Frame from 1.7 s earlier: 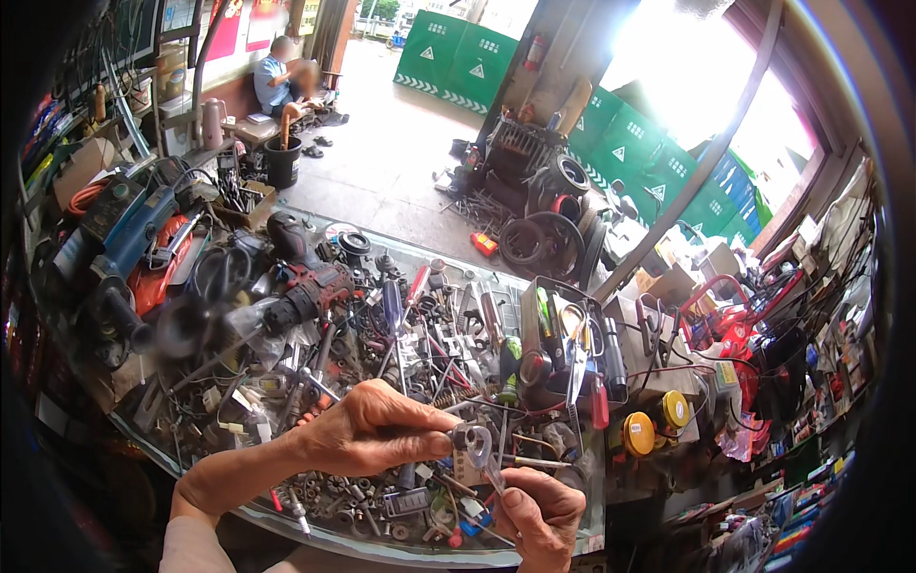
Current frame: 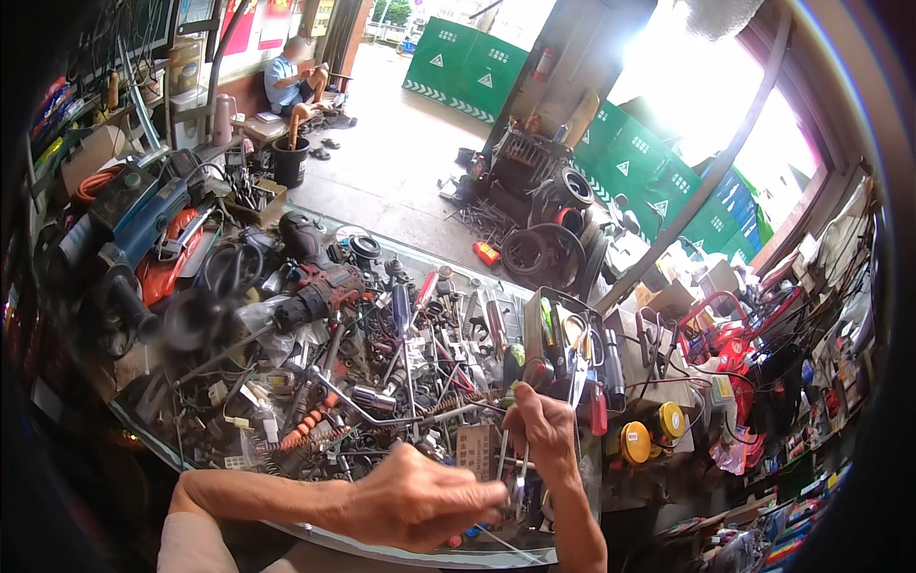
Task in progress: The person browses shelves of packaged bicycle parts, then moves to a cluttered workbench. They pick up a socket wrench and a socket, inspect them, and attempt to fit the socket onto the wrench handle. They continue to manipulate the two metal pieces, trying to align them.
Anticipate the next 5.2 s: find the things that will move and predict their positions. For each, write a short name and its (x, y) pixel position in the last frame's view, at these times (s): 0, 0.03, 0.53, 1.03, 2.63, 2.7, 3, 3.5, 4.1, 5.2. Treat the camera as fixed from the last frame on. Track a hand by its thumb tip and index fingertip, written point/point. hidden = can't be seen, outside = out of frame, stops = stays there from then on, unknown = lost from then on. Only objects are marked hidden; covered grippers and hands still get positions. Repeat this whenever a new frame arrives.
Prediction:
silver open-end wrench: (520, 461) (520, 456) (507, 462) (511, 489) (513, 488) (514, 486) (510, 460) (492, 477) (496, 459) (501, 481)
metal socket bit with shank: (505, 493) (503, 485) (466, 414) (490, 492) (454, 506) (456, 500) (459, 432) (459, 483) (446, 435) (467, 464)
left hand: (489, 521)/(510, 490) (487, 510)/(509, 475) (461, 431)/(459, 411) (486, 505)/(499, 494) (451, 513)/(446, 508) (453, 498)/(448, 495) (455, 436)/(451, 430) (446, 484)/(461, 484) (445, 434)/(429, 438) (456, 460)/(466, 479)
right hand: (526, 390)/(507, 424) (533, 395)/(508, 426) (519, 502)/(528, 479) (517, 434)/(541, 453) (532, 480)/(547, 465) (534, 476)/(549, 464) (528, 489)/(534, 463) (497, 480)/(501, 459) (515, 480)/(520, 468) (495, 486)/(508, 472)

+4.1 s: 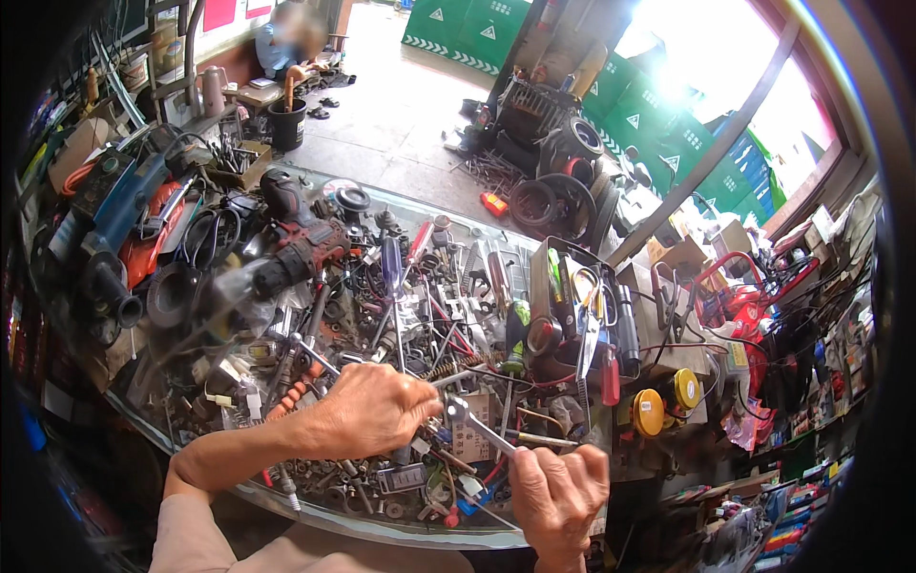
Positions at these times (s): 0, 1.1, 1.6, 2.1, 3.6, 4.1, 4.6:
silver open-end wrench: (494, 437) (501, 459) (484, 463) (497, 458) stops
metal socket bit with shank: (439, 407) (458, 447) (465, 407) stops
left hand: (438, 406)/(422, 410) (445, 443)/(459, 462) (450, 426)/(463, 404) (459, 415)/(461, 396) (458, 425)/(467, 402) (465, 428)/(470, 413) (460, 423)/(468, 403)
right hand: (516, 460)/(520, 449) (494, 465)/(509, 450) (478, 477)/(476, 469) (501, 477)/(490, 484) (497, 478)/(472, 487) stops

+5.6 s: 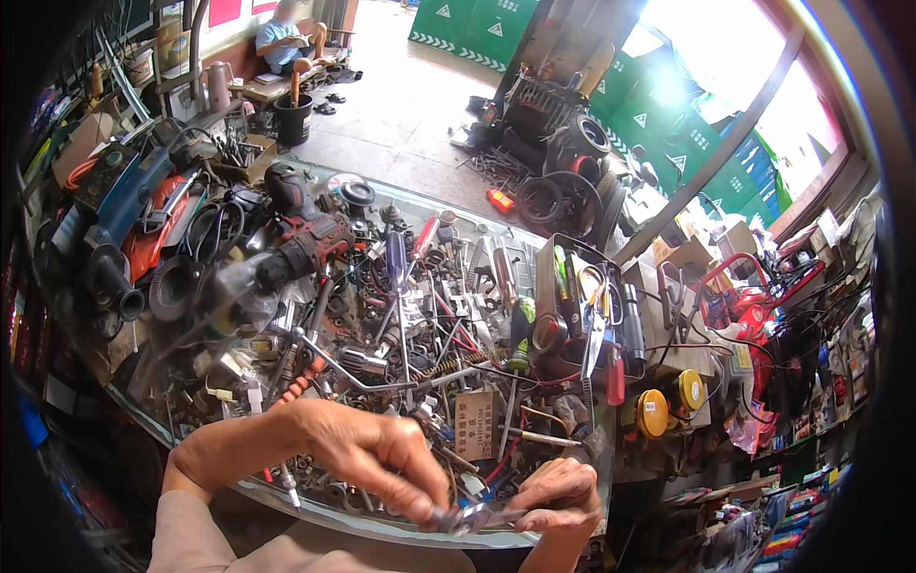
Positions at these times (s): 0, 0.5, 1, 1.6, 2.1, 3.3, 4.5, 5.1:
silver open-end wrench: (508, 514) (512, 516) (558, 511) (533, 405) (525, 401) (534, 408) stops
metal socket bit with shank: (442, 519) (441, 531) (426, 530) (461, 399) (474, 440) (365, 385) (269, 453) (207, 464)
left hand: (425, 518)/(434, 524) (428, 531)/(448, 531) (405, 530)/(448, 527) (456, 418)/(466, 402) (460, 454)/(467, 434) (354, 396)/(357, 386) (260, 457)/(261, 454) (198, 464)/(203, 472)
right hand: (517, 528)/(507, 507) (536, 518)/(526, 500) (569, 497)/(555, 494) (543, 418)/(551, 419) (497, 432)/(503, 438) (372, 402)/(382, 375) (315, 475)/(292, 453) (309, 456)/(311, 446)

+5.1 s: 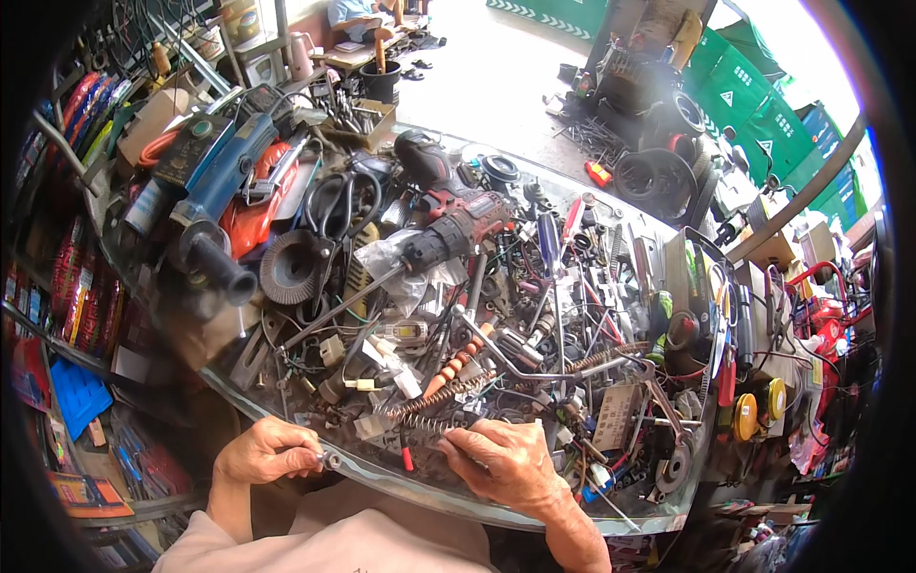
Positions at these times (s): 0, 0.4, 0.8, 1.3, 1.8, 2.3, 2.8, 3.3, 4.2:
metal socket bit with shank: (328, 458) (329, 421) (331, 424) (526, 385) (514, 400) (514, 380) (482, 332) (484, 324) (462, 337)
left hand: (319, 460)/(322, 465) (318, 427)/(325, 428) (320, 422)/(335, 429) (522, 399)/(521, 377) (514, 410)/(511, 394) (505, 394)/(506, 376) (483, 345)/(478, 337) (481, 338)/(476, 333) (460, 353)/(453, 339)
right hand: (452, 449)/(457, 440) (446, 449)/(452, 442) (478, 468)/(504, 466) (555, 378)/(546, 399) (522, 407)/(527, 397) (556, 385)/(560, 368) (540, 419)/(533, 410) (486, 375)/(483, 361) (478, 420)/(487, 408)

